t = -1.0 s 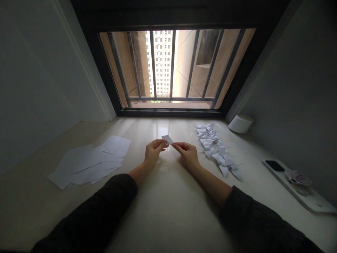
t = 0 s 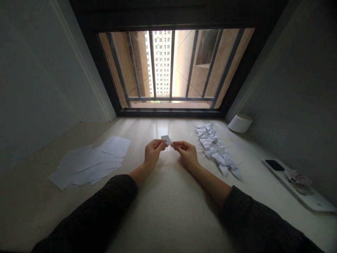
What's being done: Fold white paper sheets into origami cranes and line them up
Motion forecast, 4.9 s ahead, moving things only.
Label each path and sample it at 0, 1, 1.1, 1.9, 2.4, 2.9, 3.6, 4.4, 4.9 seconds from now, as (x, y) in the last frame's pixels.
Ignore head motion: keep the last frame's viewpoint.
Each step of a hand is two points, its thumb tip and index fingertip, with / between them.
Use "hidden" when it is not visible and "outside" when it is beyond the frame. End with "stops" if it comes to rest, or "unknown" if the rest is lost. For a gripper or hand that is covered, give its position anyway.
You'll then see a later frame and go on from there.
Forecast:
partly folded white origami paper: (167, 140) (171, 142) (171, 142) (168, 142) (166, 141) (167, 144) (168, 148) (167, 150) (169, 147)
left hand: (167, 142)/(165, 142) (170, 145)/(165, 139) (170, 145)/(166, 139) (166, 142)/(161, 138) (164, 141)/(161, 137) (170, 145)/(170, 144) (169, 146)/(167, 151) (167, 146)/(168, 146) (167, 146)/(170, 149)

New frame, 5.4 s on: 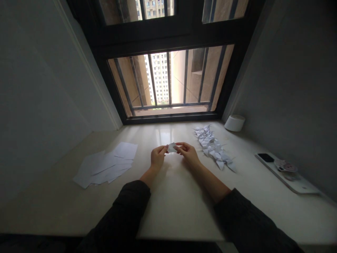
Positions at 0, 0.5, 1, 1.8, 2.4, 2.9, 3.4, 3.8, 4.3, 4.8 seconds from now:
left hand: (168, 145)/(171, 150) (165, 144)/(168, 149) (172, 147)/(169, 139) (173, 150)/(170, 141) (177, 157)/(176, 150) (176, 157)/(175, 149) (174, 158)/(173, 150) (171, 154)/(172, 147) (172, 154)/(172, 150) (170, 151)/(172, 150)
right hand: (176, 147)/(175, 145) (173, 154)/(172, 145) (175, 149)/(175, 148) (174, 151)/(175, 150) (177, 152)/(173, 146) (177, 150)/(175, 148) (179, 149)/(178, 148) (173, 155)/(173, 145) (174, 153)/(172, 148) (174, 152)/(172, 148)

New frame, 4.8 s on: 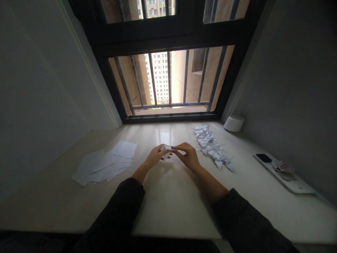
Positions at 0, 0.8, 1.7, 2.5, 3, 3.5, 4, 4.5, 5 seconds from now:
partly folded white origami paper: (166, 150) (170, 150) (172, 150) (173, 149) (173, 147) (173, 149) (173, 150) (172, 149) (174, 148)

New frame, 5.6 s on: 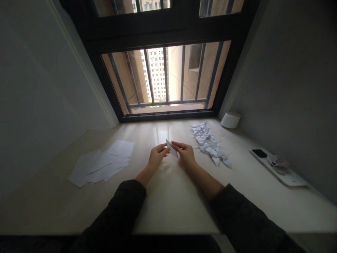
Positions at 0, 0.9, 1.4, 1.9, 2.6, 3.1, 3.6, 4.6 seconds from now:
partly folded white origami paper: (172, 148) (166, 146) (164, 145) (164, 146) (163, 148) stops
left hand: (171, 148)/(170, 144) (164, 144)/(166, 143) (163, 143)/(164, 142) (164, 143)/(164, 143) (158, 140)/(160, 141) (158, 140)/(159, 141) (157, 140)/(158, 141) (150, 138)/(152, 140)
right hand: (172, 145)/(172, 142) (168, 149)/(167, 151) (167, 151)/(164, 149) (166, 151)/(165, 150) (165, 153)/(163, 151) (165, 154)/(163, 152) stops

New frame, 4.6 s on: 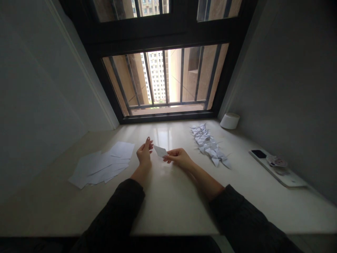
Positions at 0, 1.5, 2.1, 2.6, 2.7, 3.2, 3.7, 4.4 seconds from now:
partly folded white origami paper: (161, 151) (166, 147) (164, 147) (164, 143) (164, 142) (163, 144) (164, 146) (166, 149)
left hand: (150, 139)/(152, 141) (165, 144)/(166, 146) (162, 143)/(162, 142) (164, 143)/(162, 137) (167, 146)/(163, 137) (168, 148)/(165, 139) (168, 152)/(167, 144) (170, 156)/(171, 149)
right hand: (164, 157)/(162, 155) (170, 147)/(171, 145) (166, 155)/(168, 143) (170, 148)/(169, 148) (169, 148)/(169, 148) (168, 150)/(170, 150) (172, 148)/(171, 147) (173, 150)/(170, 148)

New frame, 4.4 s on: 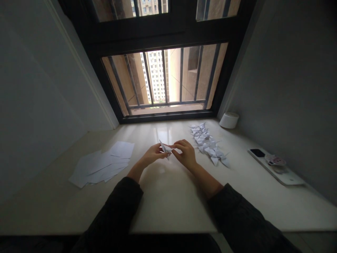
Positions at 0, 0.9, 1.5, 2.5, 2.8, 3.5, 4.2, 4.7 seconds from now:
left hand: (169, 155)/(170, 148) (165, 153)/(166, 148) (164, 154)/(168, 150) (166, 149)/(165, 143) (166, 148)/(166, 142) (165, 147)/(165, 140) (168, 150)/(169, 143) (170, 151)/(168, 142)

